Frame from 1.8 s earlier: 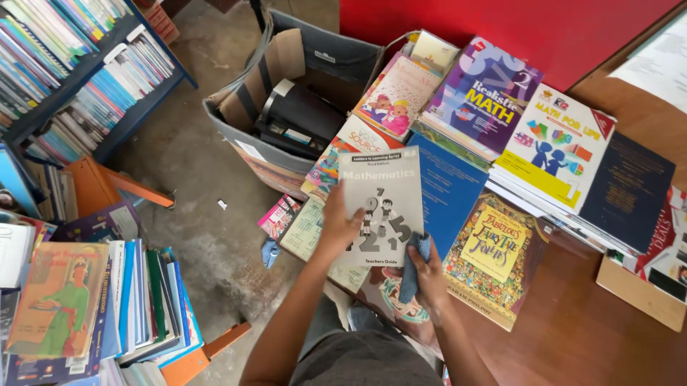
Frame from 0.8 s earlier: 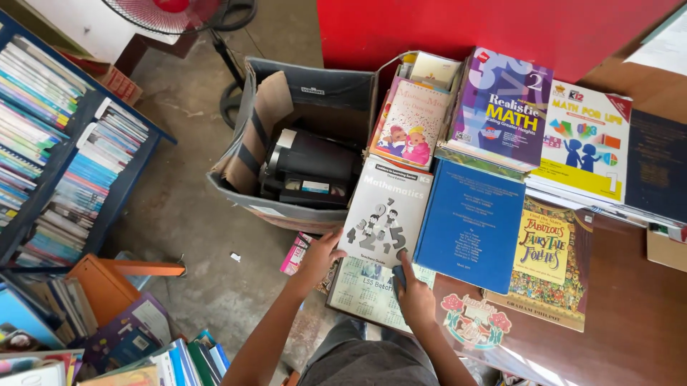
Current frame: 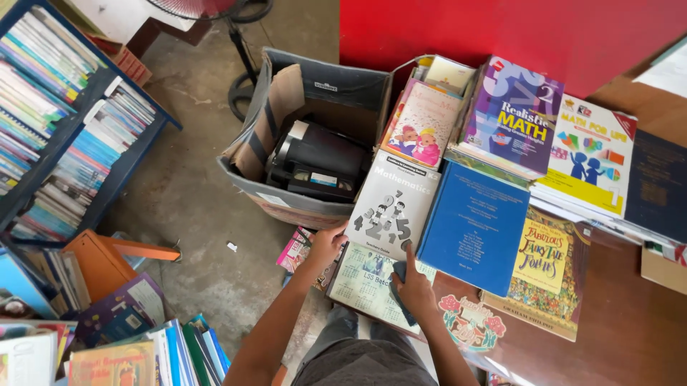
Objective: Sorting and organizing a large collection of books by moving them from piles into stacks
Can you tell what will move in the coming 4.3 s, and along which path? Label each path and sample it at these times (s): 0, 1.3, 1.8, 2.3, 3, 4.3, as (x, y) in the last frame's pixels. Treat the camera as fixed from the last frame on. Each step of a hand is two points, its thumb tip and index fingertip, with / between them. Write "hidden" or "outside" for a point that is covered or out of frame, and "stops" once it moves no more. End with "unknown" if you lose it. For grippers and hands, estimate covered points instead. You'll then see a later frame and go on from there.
blue cleaning cloth: (400, 284) outside outside outside outside (107, 374)
orange book with green-robed figure: (113, 367) outside outside outside outside outside
left hand: (350, 238)/(351, 221) outside outside outside outside outside
right hand: (394, 275)/(410, 246) outside outside outside outside (101, 382)/(92, 359)

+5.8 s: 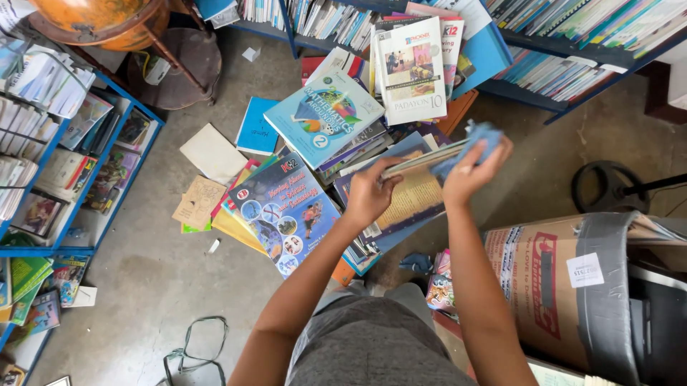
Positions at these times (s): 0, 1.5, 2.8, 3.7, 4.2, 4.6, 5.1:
blue cleaning cloth: (472, 148) (453, 199) (415, 211) outside outside outside outside
orange book with green-robed figure: (427, 159) (381, 209) (389, 201) outside outside outside outside
left hand: (403, 176)/(404, 159) (366, 222)/(377, 211) (392, 224)/(393, 223) outside/(642, 362) (642, 342)/(647, 338) outside outside
right hand: (482, 138)/(490, 131) (456, 176)/(455, 186) (413, 223)/(413, 202) outside outside outside outside

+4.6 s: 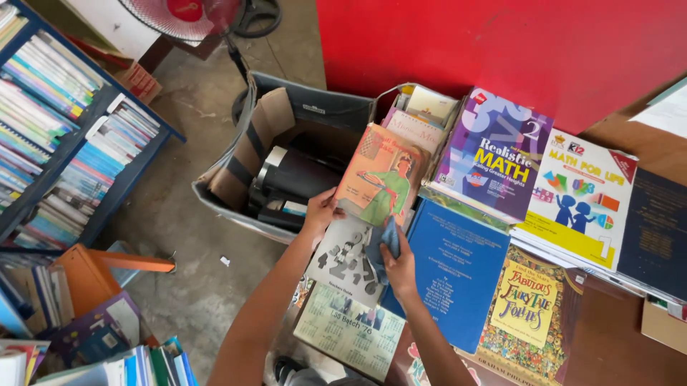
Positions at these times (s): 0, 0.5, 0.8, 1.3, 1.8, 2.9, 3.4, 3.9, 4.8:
blue cleaning cloth: (383, 244) (386, 230) (381, 238) (377, 294) (220, 384) outside outside outside outside
orange book with green-robed figure: (381, 176) (395, 150) (399, 155) (399, 210) stops
left hand: (335, 199)/(335, 188) (368, 188)/(357, 169) (371, 188)/(363, 163) (248, 306)/(262, 313) outside outside outside outside outside
right hand: (383, 243)/(395, 223) (384, 230)/(393, 209) (386, 233)/(399, 211) (391, 274)/(382, 270) (215, 353)/(207, 359) outside outside outside outside

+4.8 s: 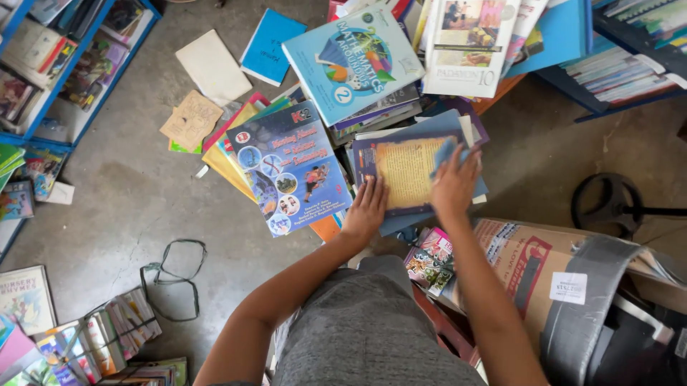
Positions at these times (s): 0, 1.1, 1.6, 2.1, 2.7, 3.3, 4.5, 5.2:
blue cleaning cloth: (444, 157) (382, 189) (443, 123) (471, 165) (449, 251) hidden outside outside
purple El Filibusterismo book: (412, 174) (426, 171) (416, 177) (422, 176) (438, 199) (574, 374) outside outside
left hand: (379, 202)/(388, 184) (371, 166)/(373, 171) (371, 163)/(372, 168) (386, 175)/(380, 175) (423, 219)/(423, 186) outside/(598, 348) outside outside
right hand: (445, 161)/(461, 142) (372, 216)/(365, 201) (436, 133)/(449, 113) (468, 176)/(479, 153) (435, 255)/(453, 238) outside outside outside

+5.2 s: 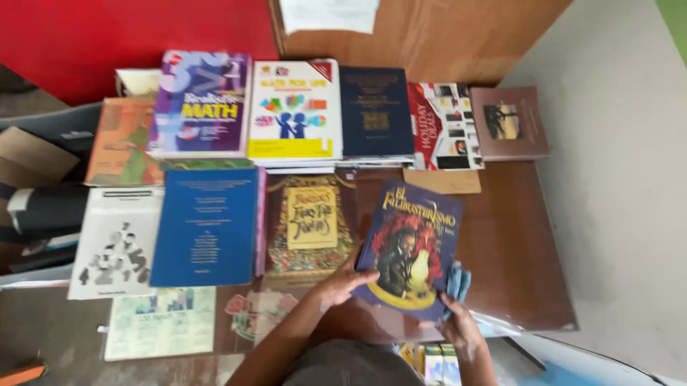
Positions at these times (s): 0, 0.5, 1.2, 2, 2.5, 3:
blue cleaning cloth: (456, 285) (526, 218) (585, 122) (542, 173) (367, 282) outside
purple El Filibusterismo book: (409, 249) (461, 194) (513, 125) (513, 128) (513, 128) hidden
left hand: (379, 279)/(377, 237) (466, 199)/(454, 172) (517, 139)/(503, 132) (438, 211)/(440, 225) (339, 320)/(341, 306) outside
right hand: (443, 298)/(434, 286) (509, 230)/(504, 215) (573, 128)/(578, 125) (529, 174)/(548, 167) (371, 298)/(368, 293) outside

